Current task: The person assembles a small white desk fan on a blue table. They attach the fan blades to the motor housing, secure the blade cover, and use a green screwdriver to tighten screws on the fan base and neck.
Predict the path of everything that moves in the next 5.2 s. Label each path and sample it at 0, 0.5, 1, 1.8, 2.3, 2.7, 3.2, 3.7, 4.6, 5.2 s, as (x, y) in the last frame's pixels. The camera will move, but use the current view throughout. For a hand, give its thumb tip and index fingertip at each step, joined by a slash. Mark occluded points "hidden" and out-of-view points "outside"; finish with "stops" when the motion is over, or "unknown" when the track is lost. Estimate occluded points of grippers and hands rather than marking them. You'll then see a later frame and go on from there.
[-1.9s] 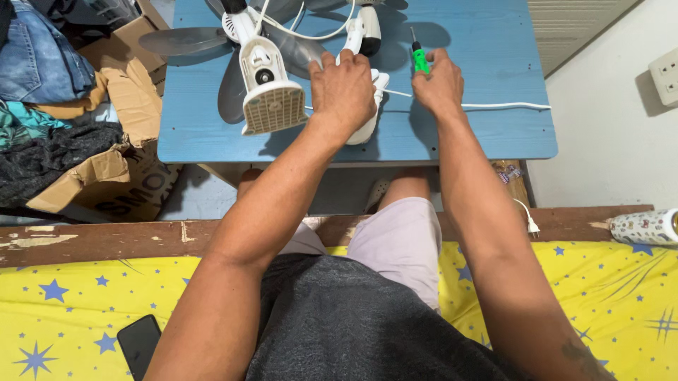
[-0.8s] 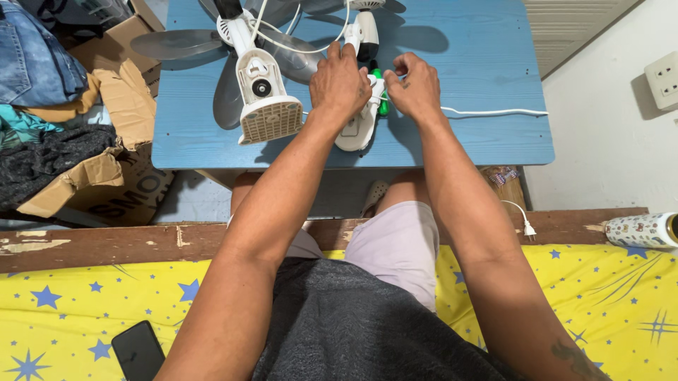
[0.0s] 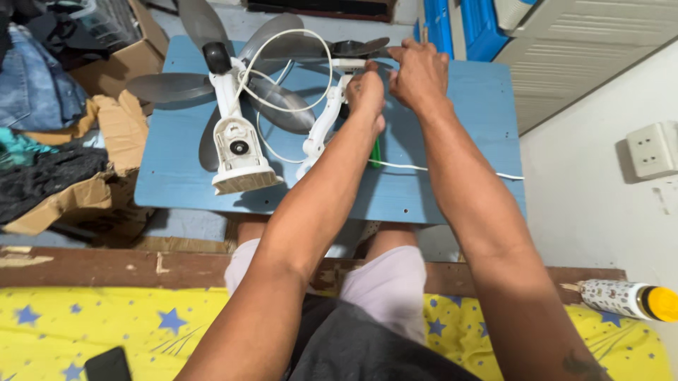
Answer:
small white clip fan with black hub: (333, 106) (315, 105) (308, 100) (315, 101) (325, 84) (325, 84) (310, 84) (315, 83) (316, 80) (323, 77)
translucent gray fan blade: (408, 51) (401, 52) (407, 56) (426, 92) (433, 103) (428, 107) (448, 105) (462, 98) stops
left hand: (372, 60)/(382, 77) (382, 109)/(377, 107) (378, 71)/(348, 37) (399, 87)/(362, 51) (406, 93)/(376, 48) (401, 84)/(381, 53) (388, 88)/(365, 55) (395, 98)/(373, 55) (391, 79)/(364, 37) (393, 84)/(381, 33)
right hand: (393, 73)/(390, 50) (389, 57)/(387, 49) (388, 61)/(394, 58) (399, 85)/(407, 81) (404, 82)/(412, 92) (401, 84)/(421, 88) (421, 81)/(440, 88) (440, 86)/(480, 77) (403, 81)/(421, 67) (393, 75)/(403, 85)

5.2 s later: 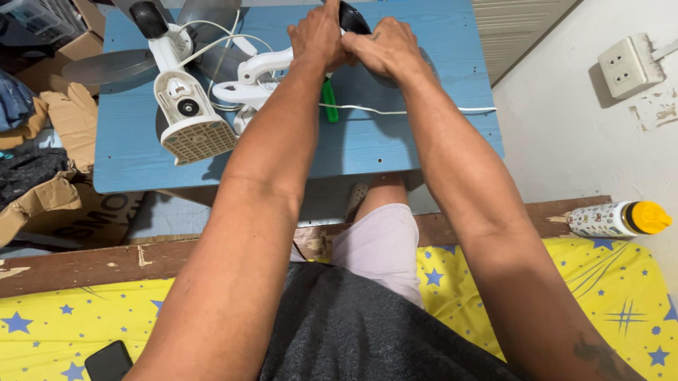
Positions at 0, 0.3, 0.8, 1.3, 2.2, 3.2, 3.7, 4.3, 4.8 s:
small white clip fan with black hub: (278, 59) (275, 60) (276, 58) (259, 61) (268, 66) (274, 66) (275, 67) (274, 62) (264, 60)
translucent gray fan blade: (383, 70) (380, 70) (378, 73) (386, 63) (416, 81) (425, 68) (425, 68) (425, 68) hidden
translucent gray fan blade: hidden hidden hidden hidden (379, 55) (366, 69) (361, 74) (337, 80) (397, 68)
left hand: (354, 59)/(334, 4) (357, 45)/outside (353, 40)/(340, 1) (343, 50)/(313, 12) (352, 58)/outside (350, 44)/outside (353, 47)/outside (355, 48)/outside (345, 43)/(315, 5)
right hand: (348, 49)/(362, 59) (349, 48)/(371, 59) (347, 48)/(375, 57) (365, 44)/(390, 56) (404, 61)/(430, 58) (350, 49)/(375, 50) (353, 54)/(376, 54) (348, 47)/(371, 59) (396, 39)/(409, 40)

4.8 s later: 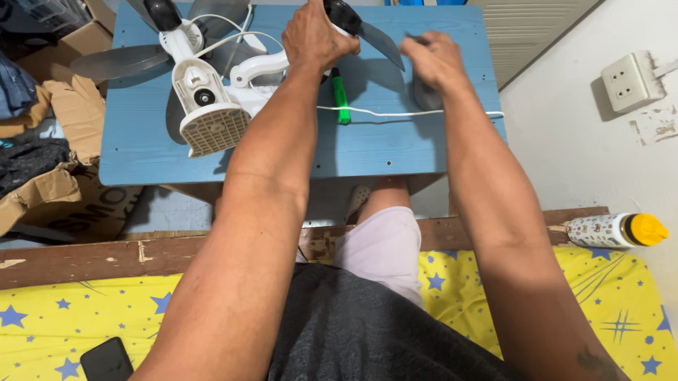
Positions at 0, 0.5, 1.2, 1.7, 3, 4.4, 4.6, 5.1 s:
translucent gray fan blade: (382, 45) (379, 53) (380, 40) (391, 61) (401, 53) (425, 57) (432, 56) (432, 56)
left hand: (353, 49)/(325, 12) (347, 58)/outside (348, 54)/outside (357, 43)/outside (350, 48)/(320, 2) (349, 44)/outside (349, 44)/outside (348, 46)/outside
right hand: (403, 48)/(415, 49) (402, 59)/(435, 54) (365, 60)/(379, 38) (356, 45)/(383, 52) (376, 41)/(402, 48) (403, 71)/(448, 40) (421, 57)/(454, 30) (365, 58)/(374, 39)

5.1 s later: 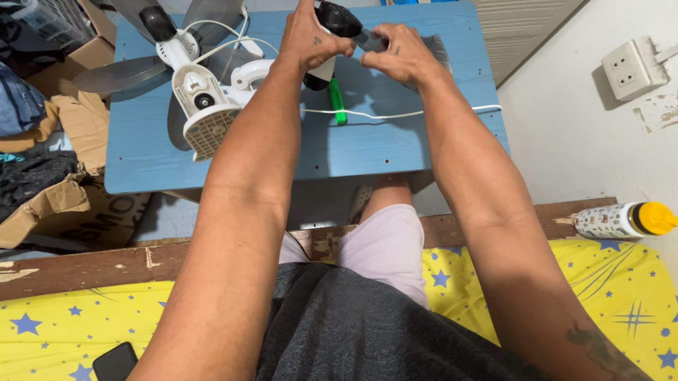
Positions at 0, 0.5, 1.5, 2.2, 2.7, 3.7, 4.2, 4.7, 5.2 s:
small white clip fan with black hub: (265, 70) (279, 66) (278, 68) (283, 67) (276, 68) (304, 54) (303, 66) (334, 70) (343, 68)
green screwdriver: (336, 97) (336, 97) (336, 97) (336, 97) (336, 97) (336, 97) (319, 87) (375, 78) (364, 87)
translucent gray fan blade: (377, 44) (387, 73) (428, 64) (422, 72) stops
left hand: (349, 53)/(324, 5) (363, 47)/(336, 18) (361, 53)/(332, 9) (370, 64)/(340, 10) (358, 74)/(343, 13) (300, 50)/(297, 41) (302, 52)/(295, 41) (342, 56)/(327, 54) (354, 52)/(341, 42)
right hand: (367, 64)/(375, 44) (350, 49)/(380, 58) (410, 49)/(438, 46) (408, 48)/(449, 33) (353, 42)/(365, 32) (363, 76)/(357, 76) (331, 95)/(344, 93) (379, 90)/(396, 89) (375, 83)/(389, 89)

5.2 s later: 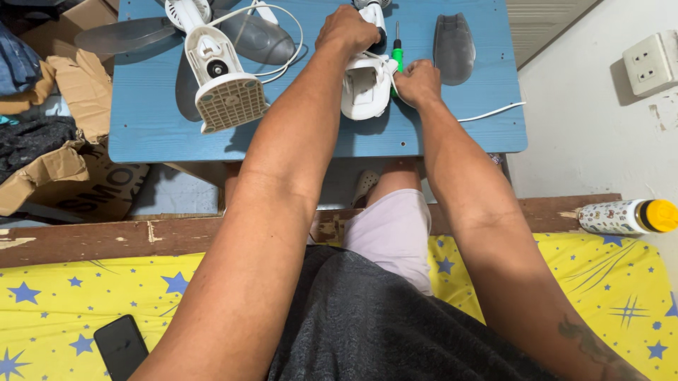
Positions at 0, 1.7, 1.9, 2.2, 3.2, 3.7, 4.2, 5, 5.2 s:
small white clip fan with black hub: (370, 53) (318, 63) stops
white clip fan with gray blades and grid base: (201, 32) (209, 51) (211, 52) (220, 63) (186, 82) (186, 74) (186, 66) (197, 59) (195, 60)
left hand: (375, 39)/(361, 28) (277, 2)/outside (241, 10)/(220, 4) (237, 33)/(225, 40) (239, 29)/(232, 40) unknown
right hand: (393, 72)/(406, 79) (292, 10)/(295, 12) (277, 26)/(280, 26) (273, 53)/(269, 10) (269, 30)/(267, 0) (284, 60)/(294, 60) (279, 109)/(267, 79) (244, 114)/(233, 97) (240, 138)/(229, 135)

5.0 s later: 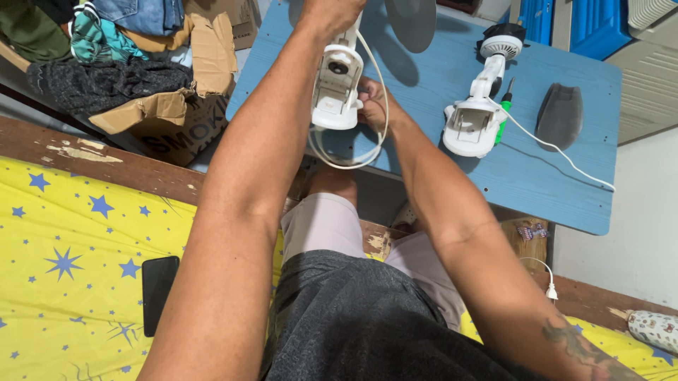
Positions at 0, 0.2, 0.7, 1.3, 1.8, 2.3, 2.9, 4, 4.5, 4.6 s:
white clip fan with gray blades and grid base: (341, 42) (339, 43) (329, 45) (343, 37) (358, 35) (373, 36) (369, 29) (377, 28) stops
left hand: outside/(356, 4) outside/(357, 6) outside/(358, 6) (352, 36)/(340, 34) (346, 43)/(348, 31) (349, 32)/(354, 18) (361, 87)/(381, 35) (395, 45)/(390, 30) stops
right hand: (342, 103)/(337, 84) (330, 124)/(320, 118) (413, 69)/(406, 67) (395, 66)/(422, 34) (374, 107)/(416, 54) (372, 104)/(408, 64) (375, 109)/(401, 58) (371, 90)/(400, 69) (369, 93)/(394, 73) (372, 96)/(397, 73)

